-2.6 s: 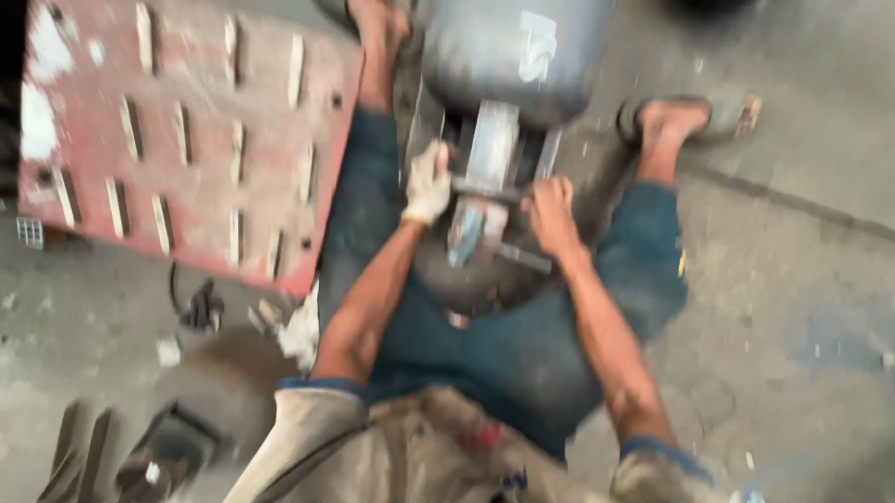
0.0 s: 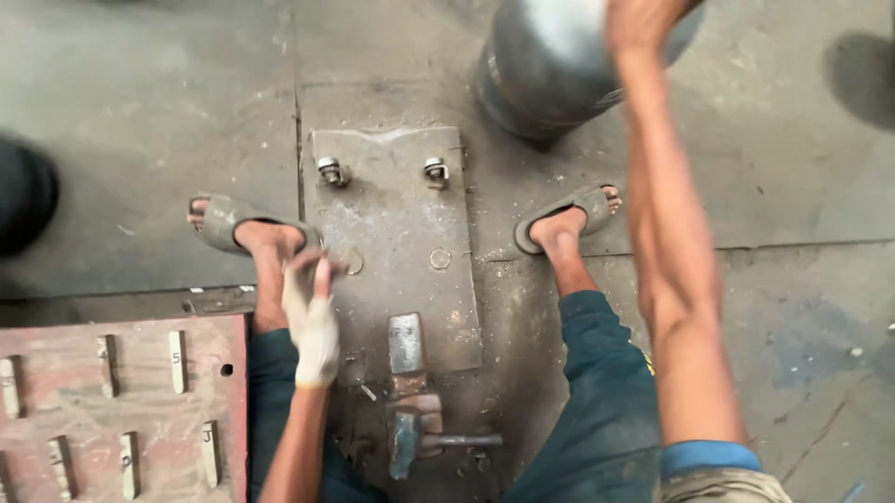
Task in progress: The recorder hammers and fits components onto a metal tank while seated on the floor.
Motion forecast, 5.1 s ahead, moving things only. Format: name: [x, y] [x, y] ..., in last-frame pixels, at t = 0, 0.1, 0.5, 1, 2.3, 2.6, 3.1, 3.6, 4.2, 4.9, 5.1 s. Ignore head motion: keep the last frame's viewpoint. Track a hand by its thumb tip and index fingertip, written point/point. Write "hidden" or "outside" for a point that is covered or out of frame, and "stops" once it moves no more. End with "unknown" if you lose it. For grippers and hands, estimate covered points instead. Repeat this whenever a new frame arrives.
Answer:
grey gas cylinder marked 189: hidden hidden [477, 108] [391, 173] [399, 257] [376, 293] stops
hammer with blue head: [420, 443] [420, 443] [420, 443] [420, 443] [420, 443] [457, 380] [451, 388] [470, 363] [458, 343] [446, 387] [447, 384]
steel punch marked 2: outside outside outside outside outside [287, 436] [357, 392] [432, 289] [407, 287] outside outside
left hand: [328, 267]/[328, 253] [382, 211]/[373, 189] [615, 135]/[636, 85] [415, 221]/[397, 208] [382, 339]/[364, 327] [330, 436]/[304, 427] [370, 399]/[355, 378] [430, 288]/[435, 268] [424, 294]/[419, 278] [261, 465]/[231, 460] [229, 466]/[190, 469]

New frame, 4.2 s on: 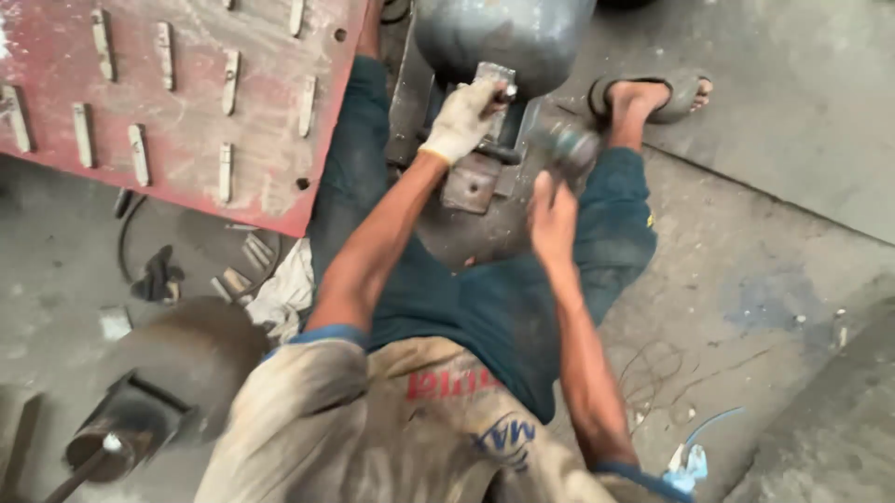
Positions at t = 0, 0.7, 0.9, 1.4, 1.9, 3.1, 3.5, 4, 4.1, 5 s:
grey gas cylinder marked 189: [501, 39] [501, 39] [501, 39] [501, 39] [501, 39] [501, 39] [473, 16] outside outside [494, 50]
hammer with blue head: [562, 148] [485, 215] [491, 213] [504, 214] [880, 111] [486, 209] [482, 207] [505, 207] [505, 220] [588, 90]
steel punch marked 2: [503, 92] [275, 204] stops
steel punch marked 1: [225, 172] [225, 172] [225, 178] [513, 116] [511, 121] [244, 223] [213, 219] stops
left hand: [492, 127]/[499, 106] [278, 196]/[251, 174] [243, 183]/[205, 162] [477, 124]/[487, 105] [491, 129]/[505, 121] [292, 215]/[266, 199] [399, 107]/[415, 125] [422, 77]/[415, 93] [412, 81]/[412, 90] [430, 107]/[418, 105]
right hand: [539, 191]/[530, 204] [496, 226]/[493, 245] [494, 228]/[491, 247] [485, 235]/[481, 255] [722, 180]/[679, 175] [472, 246]/[472, 252] [463, 252]/[469, 255] [477, 234]/[482, 235] [480, 234]/[481, 238] [549, 126]/[546, 131]

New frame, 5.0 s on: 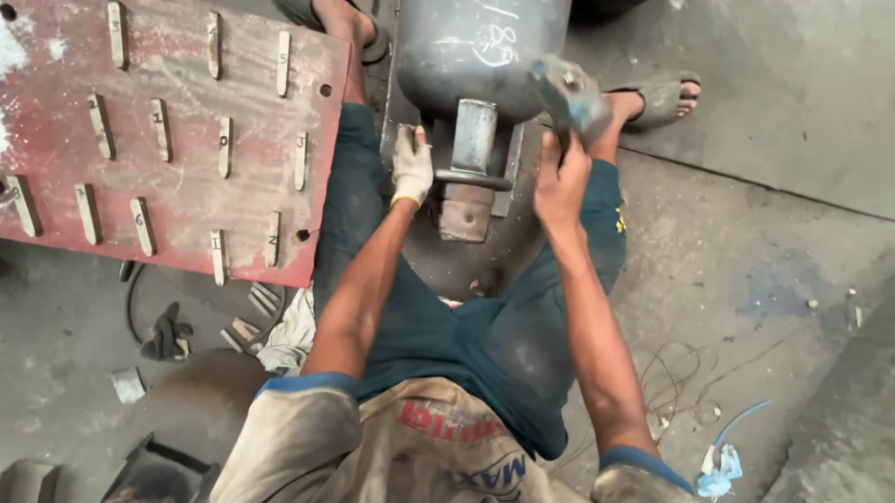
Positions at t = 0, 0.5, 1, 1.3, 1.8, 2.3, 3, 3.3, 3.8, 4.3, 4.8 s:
hammer with blue head: [568, 101] [508, 124] [495, 234] [490, 242] [488, 240] [878, 185] [485, 214] [495, 213] [481, 222] [500, 204] [511, 116]
steel punch marked 5: [282, 63] [282, 63] [282, 63] [298, 76] [498, 137] [486, 131] [380, 76] [277, 71] stops
steel punch marked 4: [214, 45] [214, 45] [214, 45] [214, 45] [214, 45] [214, 45] [214, 45] [214, 45] [327, 61] [486, 121] [476, 112]
left hand: [422, 119]/[411, 117] [418, 122]/[409, 125] [373, 120]/[358, 90] [301, 79]/[285, 69] [482, 140]/[491, 122] [484, 140]/[489, 122] [385, 94]/[373, 72] [297, 73]/[272, 48] [341, 70]/[336, 50] [473, 132]/[485, 112] [473, 133]/[485, 113]
right hand: [542, 127]/[540, 132] [508, 147]/[513, 152] [491, 249]/[499, 246] [486, 260]/[488, 263] [488, 260]/[491, 265] [689, 155]/[660, 165] [485, 237]/[489, 244] [495, 233]/[498, 251] [482, 242]/[481, 246] [501, 225]/[503, 237] [568, 137]/[547, 161]

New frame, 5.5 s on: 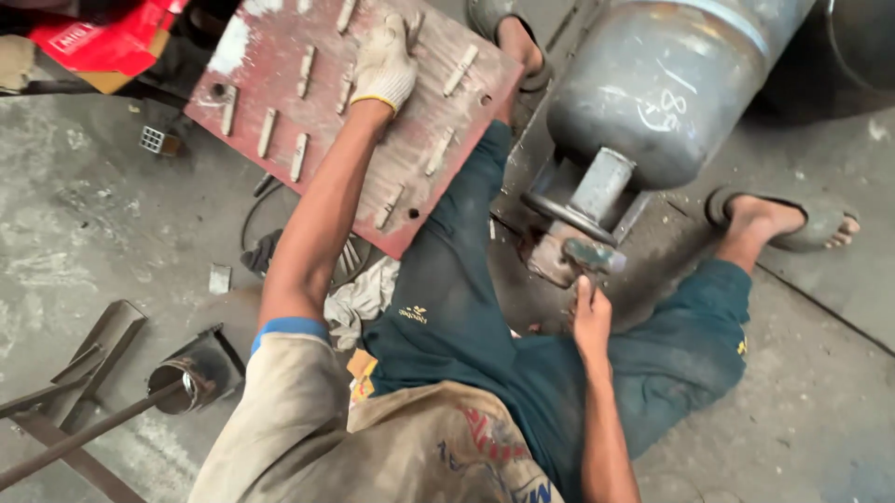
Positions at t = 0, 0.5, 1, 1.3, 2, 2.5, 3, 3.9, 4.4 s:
hammer with blue head: [592, 258] [571, 264] [577, 262] [669, 229] [599, 245] [596, 252] [570, 253] outside [588, 238]
steel stamping punch: [345, 14] [351, 10] [618, 181] [609, 186] [533, 117] [442, 65] [354, 15] stops
steel punch marked H: [344, 91] [344, 91] [344, 91] [344, 91] [344, 91] [344, 91] [384, 79] [602, 171] [559, 154]
left hand: [406, 47]/[401, 32] [344, 18]/[330, 7] [590, 188]/[606, 174] [590, 193]/[602, 179] [532, 128]/[535, 107] [342, 14]/[332, 14] [394, 98]/[390, 74] [582, 181]/[599, 169] [557, 164]/[560, 143]
right hand: [584, 281]/[576, 303] [565, 288]/[559, 308] [572, 283]/[564, 303] [650, 262]/[645, 275] [584, 273]/[578, 290] [587, 278]/[581, 299] [565, 276]/[563, 287] [877, 315]/[798, 282] [580, 261]/[579, 264]

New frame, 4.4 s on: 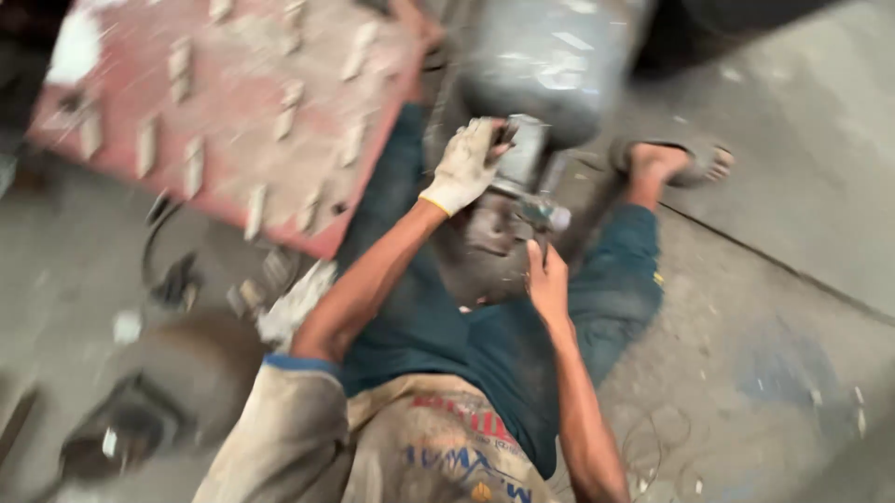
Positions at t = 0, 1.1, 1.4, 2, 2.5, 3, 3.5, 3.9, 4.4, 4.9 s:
hammer with blue head: [541, 217] [546, 223] [543, 226] [545, 230] outside [577, 215] [546, 207] [547, 207] [544, 215] [559, 215]
steel punch marked H: [503, 134] [279, 45] stops
steel punch marked 8: [91, 129] [124, 101] [106, 76] [565, 149] [560, 154] [488, 99] [128, 90] [133, 84] stops
steel punch marked 6 or 9: [193, 168] [193, 168] [193, 168] [193, 168] [193, 168] [193, 168] [193, 168] [217, 129] [478, 126] [578, 149]
left hand: [503, 143]/[504, 122] [147, 110]/[103, 100] [129, 76]/[114, 73] [544, 159]/[565, 140] [537, 163]/[555, 151] [479, 125]/[478, 102] [136, 103]/[103, 86] [244, 143]/[214, 128] [466, 144]/[471, 128] [545, 161]/[570, 144]
right hand: [535, 240]/[535, 243] [538, 247]/[536, 265] [534, 249]/[534, 261] [540, 254]/[535, 269] [778, 247]/[737, 223] [568, 244]/[562, 255] [541, 234]/[540, 254] [542, 234]/[537, 253] [537, 240]/[533, 254] [554, 241]/[550, 254]

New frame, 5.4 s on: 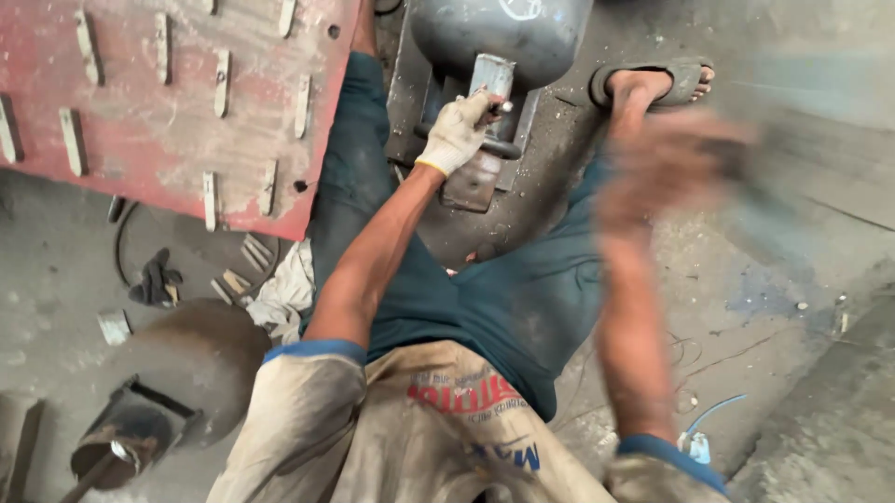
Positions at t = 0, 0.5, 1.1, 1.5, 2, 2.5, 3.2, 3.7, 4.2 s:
grey gas cylinder marked 189: [498, 36] [498, 36] [498, 36] [498, 36] [498, 36] [498, 36] [498, 36] outside outside
hammer with blue head: [776, 189] [498, 176] [485, 177] [487, 181] [488, 171] [829, 166] [448, 179] [449, 194] [449, 194]
steel punch marked 6 or 9: [501, 106] [392, 104] [41, 138] [110, 152] stops
steel punch marked 3: [302, 106] [302, 106] [302, 106] [313, 82] [486, 91] [487, 96] [289, 99] [261, 124] [261, 124]
left hand: [480, 119]/[499, 100] [399, 119]/[395, 94] [138, 162]/[76, 124] [322, 98]/[307, 79] [475, 110]/[486, 89] [470, 109]/[483, 94] [295, 111]/[284, 94] [386, 106]/[382, 98] [377, 3]/[393, 16]
right hand: [674, 141]/[698, 103] [497, 204]/[496, 212] [485, 203]/[487, 217] [481, 204]/[485, 205] [485, 197]/[488, 209] [677, 142]/[662, 126] [465, 203]/[481, 187] [485, 168]/[491, 148] [492, 68]/[503, 59]

